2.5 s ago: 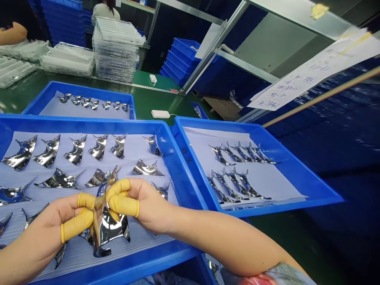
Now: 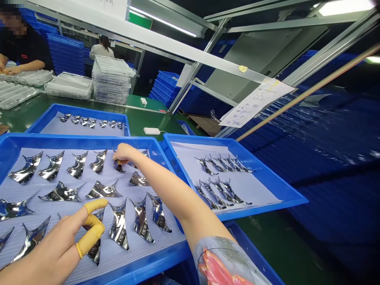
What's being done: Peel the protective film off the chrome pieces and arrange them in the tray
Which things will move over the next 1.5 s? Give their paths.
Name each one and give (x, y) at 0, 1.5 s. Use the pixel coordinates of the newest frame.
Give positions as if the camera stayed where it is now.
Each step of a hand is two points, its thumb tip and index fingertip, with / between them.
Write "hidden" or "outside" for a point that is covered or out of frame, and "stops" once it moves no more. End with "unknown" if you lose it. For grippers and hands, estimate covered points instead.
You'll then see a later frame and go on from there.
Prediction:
curved chrome piece: (119, 164) (109, 205)
right hand: (112, 159)/(117, 161) (112, 224)/(118, 230)

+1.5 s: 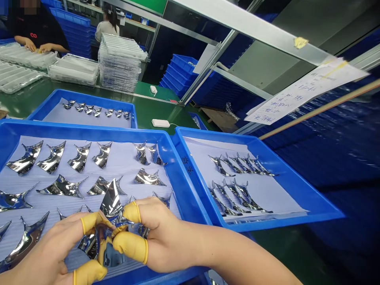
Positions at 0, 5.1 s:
left hand: (111, 258)/(114, 224) (67, 214)/(81, 203)
right hand: (113, 243)/(120, 249) (116, 150)/(119, 152)

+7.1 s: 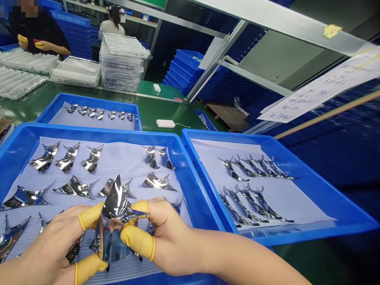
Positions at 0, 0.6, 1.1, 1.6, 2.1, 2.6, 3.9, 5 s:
curved chrome piece: (114, 222) (120, 215) (117, 212) (111, 218) (107, 228) (107, 237) (115, 209) (138, 157)
curved chrome piece: (93, 158) (93, 158) (93, 158) (93, 158) (93, 158) (93, 158) (93, 158) (105, 185)
left hand: (106, 255)/(112, 211) (103, 237)/(116, 232) (87, 256)/(101, 240) (80, 247)/(95, 247) (94, 230)/(103, 220) (105, 224)/(110, 235) (100, 215)/(105, 204) (108, 164)/(103, 165)
right hand: (119, 235)/(120, 242) (132, 216)/(133, 214) (120, 199)/(126, 202) (116, 206)/(121, 206) (117, 224)/(117, 220) (118, 228)/(110, 230) (112, 197)/(119, 201) (113, 191)/(110, 186)

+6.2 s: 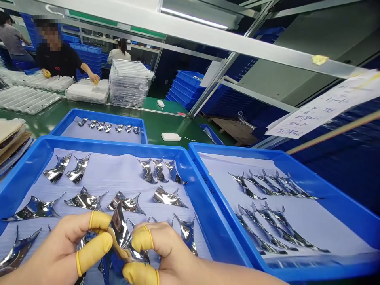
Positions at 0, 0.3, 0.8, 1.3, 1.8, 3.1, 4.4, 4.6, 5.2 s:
curved chrome piece: (121, 237) (125, 243) (133, 229) (135, 221) (135, 218) (124, 238) (120, 246) (122, 244) (132, 175)
left hand: (111, 240)/(122, 233) (103, 242)/(116, 219) (112, 271)/(124, 235) (114, 252)/(115, 261) (113, 253)/(119, 256) (120, 238)/(122, 239) (106, 265)/(107, 261) (113, 244)/(114, 242) (89, 156)/(85, 153)
right hand: (122, 274)/(139, 272) (127, 256)/(133, 268) (138, 239)/(138, 238) (144, 220)/(145, 221) (141, 208)/(145, 213) (131, 226)/(131, 229) (128, 251)/(129, 242) (137, 246)/(131, 242) (122, 167)/(127, 165)

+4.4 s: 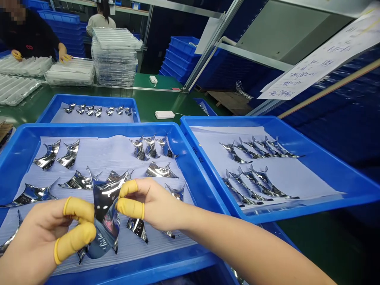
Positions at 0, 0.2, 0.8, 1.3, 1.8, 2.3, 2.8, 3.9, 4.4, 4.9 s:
curved chrome piece: (106, 212) (107, 210) (125, 155) (123, 151) stops
curved chrome piece: (69, 154) (69, 154) (68, 157) (71, 154) (94, 236) (112, 227) (120, 215) (123, 200) (117, 201) (114, 204)
left hand: (97, 228)/(97, 226) (101, 211)/(104, 210) (80, 142)/(75, 139) (82, 135)/(79, 137) (87, 194)/(97, 186) (98, 212)/(116, 215) (107, 211)/(124, 206) (108, 248)/(122, 212) (101, 248)/(114, 227) unknown
right hand: (110, 214)/(117, 209) (116, 209)/(118, 208) (114, 149)/(119, 146) (137, 155)/(138, 160) (103, 248)/(107, 258) (112, 254)/(127, 263) (121, 228)/(128, 240) (133, 195)/(136, 198) (119, 190)/(127, 195) (118, 190)/(126, 195)

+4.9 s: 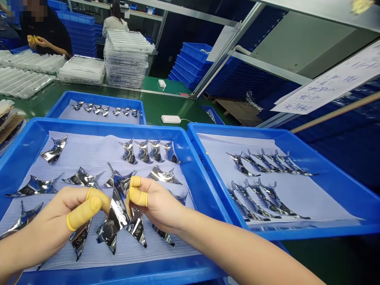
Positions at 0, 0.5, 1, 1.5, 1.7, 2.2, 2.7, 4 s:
curved chrome piece: (119, 204) (124, 200) (128, 204) (126, 200) (123, 202) (122, 205) (123, 155) (109, 155)
curved chrome piece: (55, 150) (55, 150) (55, 150) (55, 150) (55, 150) (55, 150) hidden (107, 218)
right hand: (124, 190)/(130, 196) (125, 191)/(127, 197) (128, 194)/(127, 201) (118, 203)/(124, 206) (118, 202)/(125, 202) (126, 200)/(127, 199) (121, 148)/(123, 152) (110, 243)/(110, 250)

